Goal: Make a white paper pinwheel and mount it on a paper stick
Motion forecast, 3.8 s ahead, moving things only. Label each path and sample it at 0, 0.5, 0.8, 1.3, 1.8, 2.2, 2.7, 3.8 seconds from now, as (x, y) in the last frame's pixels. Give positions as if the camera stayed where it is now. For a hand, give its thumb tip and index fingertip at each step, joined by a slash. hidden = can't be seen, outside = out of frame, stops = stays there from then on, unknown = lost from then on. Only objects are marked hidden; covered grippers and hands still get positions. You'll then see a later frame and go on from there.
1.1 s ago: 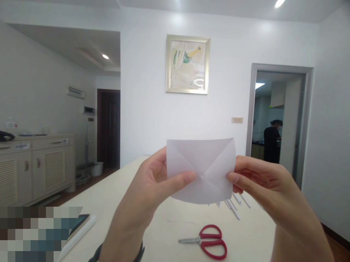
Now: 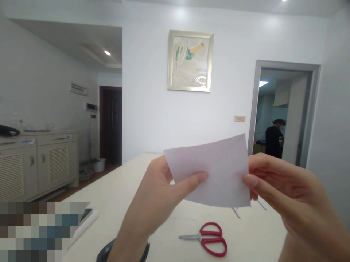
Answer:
white square paper sheet: (212, 172) (210, 166) (214, 169) (219, 159) (222, 156) (220, 159) (205, 161) (210, 161)
left hand: (202, 174)/(199, 158) (201, 172)/(204, 160) (207, 175)/(210, 159) (203, 164)/(207, 148) (205, 162)/(213, 163) (203, 160)/(213, 162) (199, 158)/(206, 152) (208, 166)/(218, 163)
right hand: (240, 175)/(234, 174) (237, 156)/(235, 154) (220, 168)/(217, 153) (221, 154)/(221, 148) (225, 151)/(226, 147) (227, 154)/(223, 145) (249, 177)/(199, 149) (205, 166)/(205, 163)

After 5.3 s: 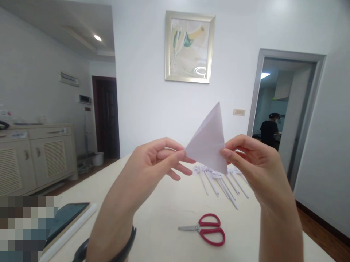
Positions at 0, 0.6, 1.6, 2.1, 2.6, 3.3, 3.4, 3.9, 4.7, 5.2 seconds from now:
white square paper sheet: (210, 143) (216, 148) (219, 157) (216, 157) (199, 164) (195, 162) (195, 162) (155, 156) (192, 164) (181, 156)
left hand: (188, 151)/(187, 157) (189, 151)/(189, 157) (200, 164)/(203, 167) (202, 167)/(202, 170) (208, 161)/(208, 164) (210, 162)/(208, 166) (208, 162)/(204, 168) (173, 144)/(173, 155) (204, 166)/(210, 159) (202, 157)/(203, 160)
right hand: (223, 151)/(224, 156) (222, 149)/(227, 158) (207, 163)/(206, 166) (225, 160)/(228, 164) (215, 165)/(215, 169) (214, 162)/(213, 165) (213, 162)/(215, 165) (215, 151)/(214, 153) (215, 167)/(215, 167) (209, 163)/(209, 163)

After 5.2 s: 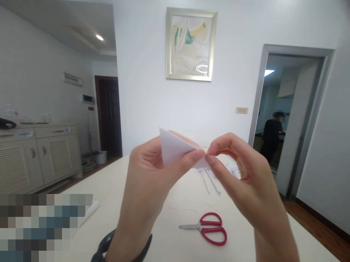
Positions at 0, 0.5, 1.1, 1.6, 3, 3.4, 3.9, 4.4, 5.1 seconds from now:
white square paper sheet: (179, 151) (175, 144) (209, 179) (203, 184) (231, 152) (214, 163) (201, 159) (208, 170) (207, 170)
left hand: (201, 152)/(202, 155) (186, 136)/(184, 142) (202, 157)/(203, 162) (209, 156)/(208, 162) (187, 152)/(189, 157) (195, 148)/(194, 149) (192, 154)/(196, 157) (200, 164)/(210, 169) (197, 165)/(205, 166)
right hand: (209, 158)/(209, 159) (217, 146)/(219, 148) (222, 157)/(225, 161) (210, 157)/(212, 163) (264, 131)/(270, 132) (235, 138)/(240, 141) (232, 146)/(234, 148) (218, 164)/(210, 166) (219, 164)/(207, 170)

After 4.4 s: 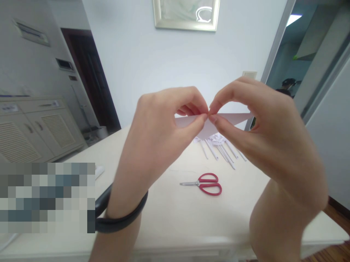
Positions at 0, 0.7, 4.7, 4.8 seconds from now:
white square paper sheet: (208, 124) (206, 124) hidden (214, 132)

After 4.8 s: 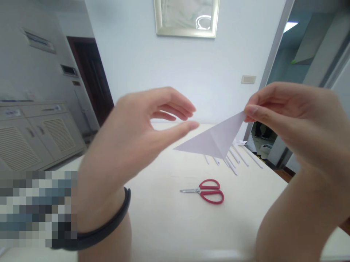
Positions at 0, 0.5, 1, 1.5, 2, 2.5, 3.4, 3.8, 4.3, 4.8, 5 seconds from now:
white square paper sheet: (216, 138) (222, 132) (214, 107) (205, 114) (215, 107) (210, 109) (217, 117) (222, 114) (231, 108) (232, 110) (233, 110)
left hand: (200, 118)/(197, 116) (214, 152)/(229, 109) (200, 125)/(218, 82) (197, 113)/(202, 112) (204, 113)/(209, 104) (211, 94)/(232, 115) (221, 117)/(231, 133) (223, 134)/(233, 125) (218, 122)/(227, 128) (211, 123)/(229, 132) (210, 125)/(226, 136)
right hand: (248, 109)/(245, 116) (249, 100)/(250, 106) (237, 100)/(239, 83) (238, 98)/(236, 89) (230, 103)/(228, 87) (236, 106)/(209, 86) (220, 122)/(221, 110) (224, 113)/(224, 123) (228, 107)/(225, 123) (227, 110)/(227, 128) (228, 109)/(231, 128)

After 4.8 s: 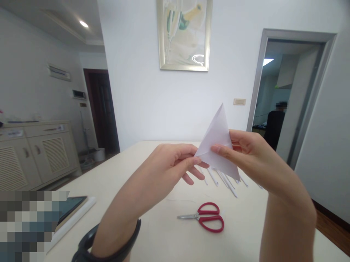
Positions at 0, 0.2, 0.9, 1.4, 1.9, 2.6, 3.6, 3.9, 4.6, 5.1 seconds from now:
white square paper sheet: (218, 143) (219, 144) (221, 144) (219, 144) (212, 143) (195, 156) (192, 149) (198, 151) stops
left hand: (202, 155)/(217, 161) (202, 156)/(215, 164) (201, 160)/(213, 164) (202, 158)/(208, 168) (192, 156)/(191, 172) (192, 152)/(195, 153) (193, 141)/(192, 144) (184, 145)/(193, 144) (192, 146)/(197, 149) (190, 145)/(195, 148)
right hand: (214, 144)/(216, 156) (214, 143)/(219, 157) (216, 142)/(219, 157) (212, 145)/(216, 157) (217, 142)/(227, 155) (203, 145)/(200, 153) (211, 146)/(210, 151) (215, 146)/(213, 152) (208, 146)/(205, 153) (211, 144)/(209, 150)

